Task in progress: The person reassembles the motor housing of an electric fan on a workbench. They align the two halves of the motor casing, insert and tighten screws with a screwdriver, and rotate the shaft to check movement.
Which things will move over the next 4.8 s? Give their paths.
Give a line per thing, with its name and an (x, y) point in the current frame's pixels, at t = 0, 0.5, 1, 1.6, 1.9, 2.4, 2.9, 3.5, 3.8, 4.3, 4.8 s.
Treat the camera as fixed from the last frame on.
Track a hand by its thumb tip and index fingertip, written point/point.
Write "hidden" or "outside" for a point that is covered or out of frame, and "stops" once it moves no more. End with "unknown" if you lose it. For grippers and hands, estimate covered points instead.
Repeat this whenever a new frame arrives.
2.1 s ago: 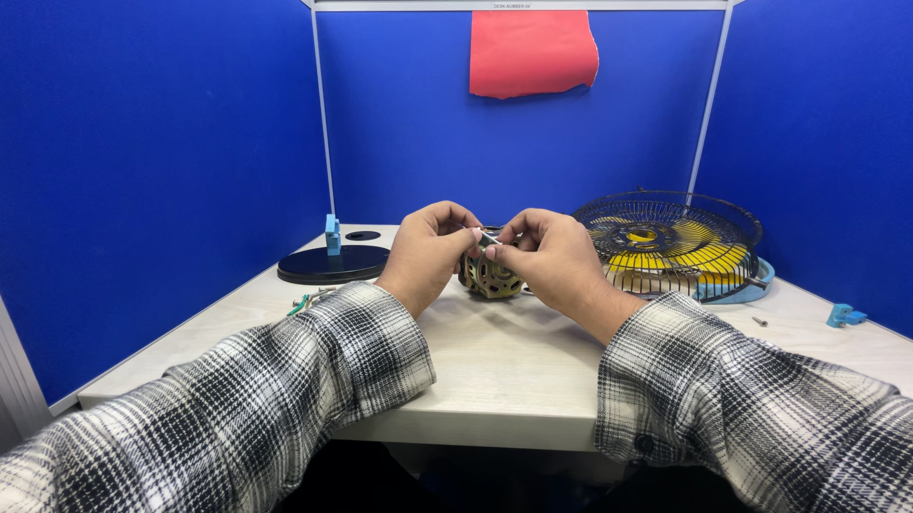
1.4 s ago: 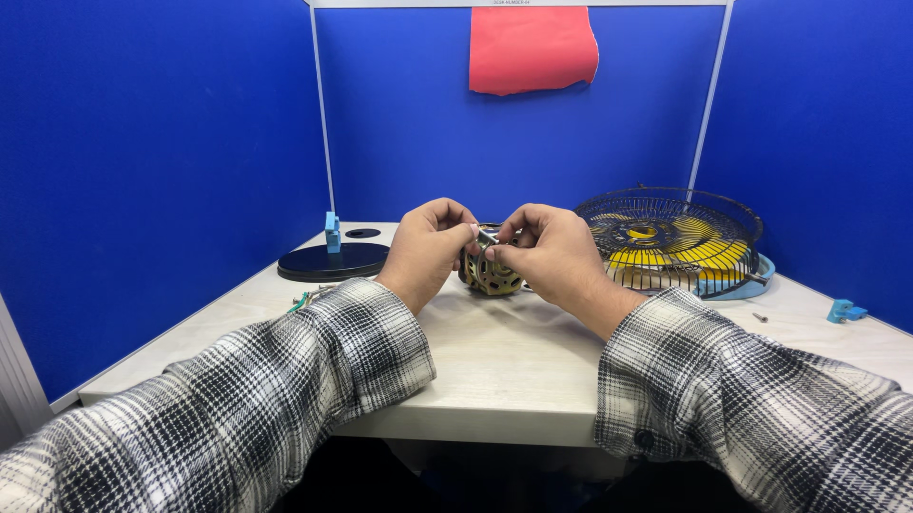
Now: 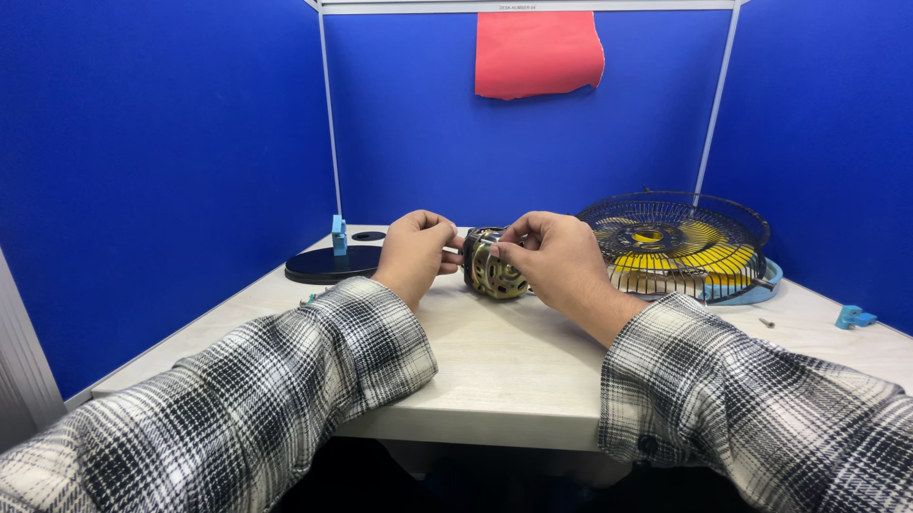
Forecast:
left hand: (448, 228)/(455, 229) (464, 230)/(467, 232) (470, 238)/(469, 245) stops
right hand: (496, 249)/(507, 249) (517, 245)/(525, 245) (506, 249)/(517, 243) stops

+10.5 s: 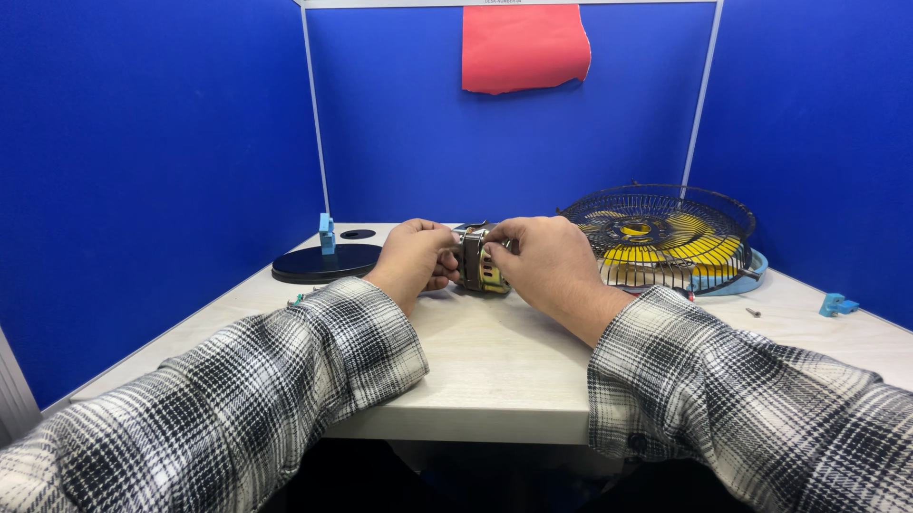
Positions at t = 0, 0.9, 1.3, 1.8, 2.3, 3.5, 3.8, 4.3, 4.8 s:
screwdriver with red and black handle: hidden hidden hidden hidden hidden (590, 292) (574, 290) (548, 202) (540, 202)
left hand: (453, 238)/(450, 239) (454, 243)/(453, 238) (453, 243)/(452, 240) (454, 233)/(450, 240) (456, 235)/(452, 239) (492, 253)/(453, 239) (494, 261)/(453, 241) (486, 256)/(450, 241) (480, 255)/(448, 241)
right hand: (492, 246)/(492, 243) (490, 247)/(493, 242) (489, 247)/(490, 240) (489, 247)/(491, 242) (490, 246)/(492, 243) (586, 267)/(580, 261) (581, 289)/(573, 283) (548, 209)/(542, 191) (540, 227)/(547, 193)

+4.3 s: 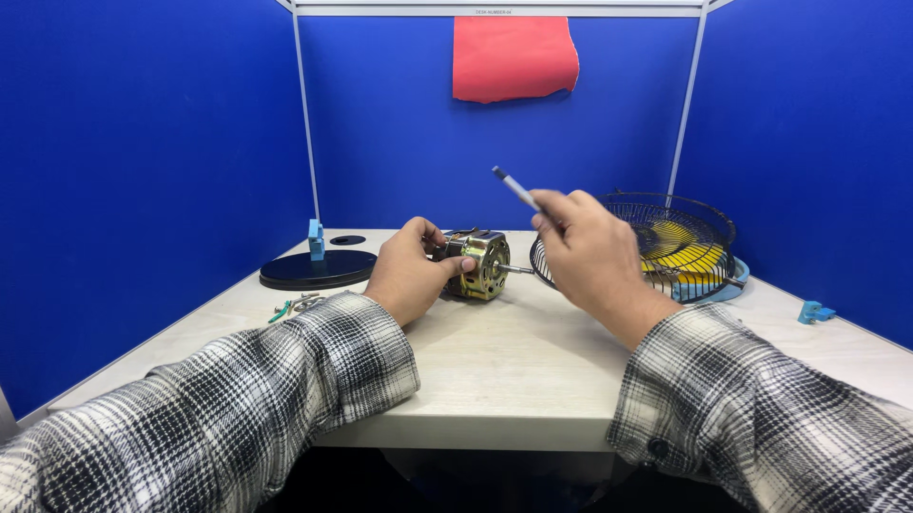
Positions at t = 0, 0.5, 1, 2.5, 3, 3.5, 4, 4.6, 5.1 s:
screwdriver with red and black handle: (539, 209) (532, 210) (533, 226) (541, 254) (542, 252) (547, 241) (540, 248) stops
left hand: (477, 262)/(442, 247) (472, 261)/(440, 247) (443, 244)/(442, 247) stops
right hand: (539, 217)/(534, 199) (532, 235)/(538, 201) (534, 248)/(537, 225) (571, 271)/(567, 231) (575, 237)/(579, 224) (594, 208)/(589, 233) (567, 232)/(569, 246) (568, 253)/(565, 239) (564, 256)/(564, 251)

